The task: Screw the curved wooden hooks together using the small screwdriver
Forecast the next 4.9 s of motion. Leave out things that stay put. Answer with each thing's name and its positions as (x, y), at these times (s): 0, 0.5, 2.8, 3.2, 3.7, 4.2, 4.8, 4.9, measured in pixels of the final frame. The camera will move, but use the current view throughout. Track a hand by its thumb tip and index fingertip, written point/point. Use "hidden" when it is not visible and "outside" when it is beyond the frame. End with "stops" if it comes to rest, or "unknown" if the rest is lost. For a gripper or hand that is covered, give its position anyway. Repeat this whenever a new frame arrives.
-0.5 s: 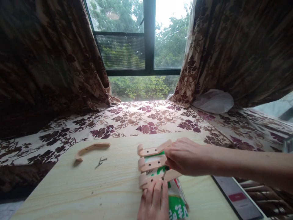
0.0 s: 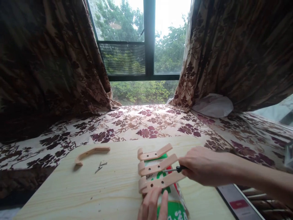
small black-handled screwdriver: (179, 169) (186, 168) hidden (194, 184) (192, 187) (183, 188) (172, 189) (172, 187)
green and white cardboard with wooden hooks attached: (167, 192) (166, 194) (162, 199) (162, 199) (164, 196) stops
small metal screw: hidden hidden (118, 177) (128, 179) (141, 182) (155, 185) (152, 183) (153, 183)
right hand: (184, 169)/(189, 174) (181, 171)/(178, 164) unknown

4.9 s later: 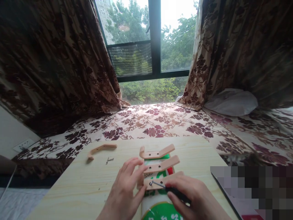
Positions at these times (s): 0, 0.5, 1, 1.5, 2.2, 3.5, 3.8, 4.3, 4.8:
small black-handled screwdriver: (169, 190) (161, 183) (157, 181) (154, 183) (151, 178) (149, 174) stops
green and white cardboard with wooden hooks attached: (159, 197) (159, 199) (160, 199) (161, 202) (161, 201) (161, 203) (165, 200) stops
small metal screw: (151, 183) (149, 184) (146, 184) (145, 186) (144, 185) (144, 190) hidden hidden hidden
left hand: (141, 184)/(150, 172) (147, 187)/(146, 182) (148, 188)/(146, 174) (151, 185)/(148, 176) (150, 184)/(148, 177) outside/(146, 194) (157, 204)/(153, 182) (157, 205)/(154, 184) (155, 204)/(154, 183)
right hand: (172, 195)/(164, 190) (162, 184)/(163, 193) (160, 184)/(164, 191) (158, 186)/(161, 192) (154, 183)/(158, 187) (152, 177)/(146, 176) (150, 180)/(146, 179) (149, 177)/(150, 173) (151, 173)/(151, 174)

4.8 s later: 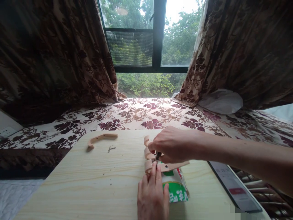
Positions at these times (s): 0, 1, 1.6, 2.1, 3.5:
small black-handled screwdriver: (158, 155) (172, 149) (173, 159) (173, 161) (159, 173)
green and white cardboard with wooden hooks attached: (170, 178) (170, 178) (170, 178) (169, 179) (167, 184)
curved wooden hook: (166, 166) (166, 166) (165, 167) (164, 168) (154, 170)
left hand: (160, 183)/(158, 166) (158, 182)/(159, 166) (156, 182)/(159, 166) (155, 183)/(157, 166) (150, 170)/(148, 165)
right hand: (162, 155)/(161, 155) (175, 150)/(178, 154) (176, 159)/(181, 164) (180, 161)/(185, 167) (159, 170)/(159, 173)

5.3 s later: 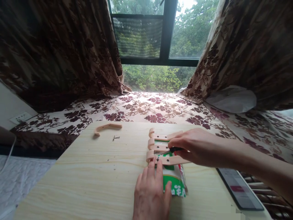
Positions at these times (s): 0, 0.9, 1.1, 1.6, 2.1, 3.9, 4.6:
small black-handled screwdriver: hidden (160, 153) (161, 150) (160, 148) (158, 146) (163, 133) (167, 136)
green and white cardboard with wooden hooks attached: (171, 172) (170, 172) (170, 172) (170, 172) (170, 172) hidden (172, 160)
curved wooden hook: (167, 161) (166, 161) (167, 161) (167, 161) (166, 160) hidden (165, 149)
left hand: (164, 181)/(160, 161) (161, 174)/(160, 159) (160, 174)/(160, 159) (160, 174)/(160, 159) (167, 186)/(159, 161) unknown

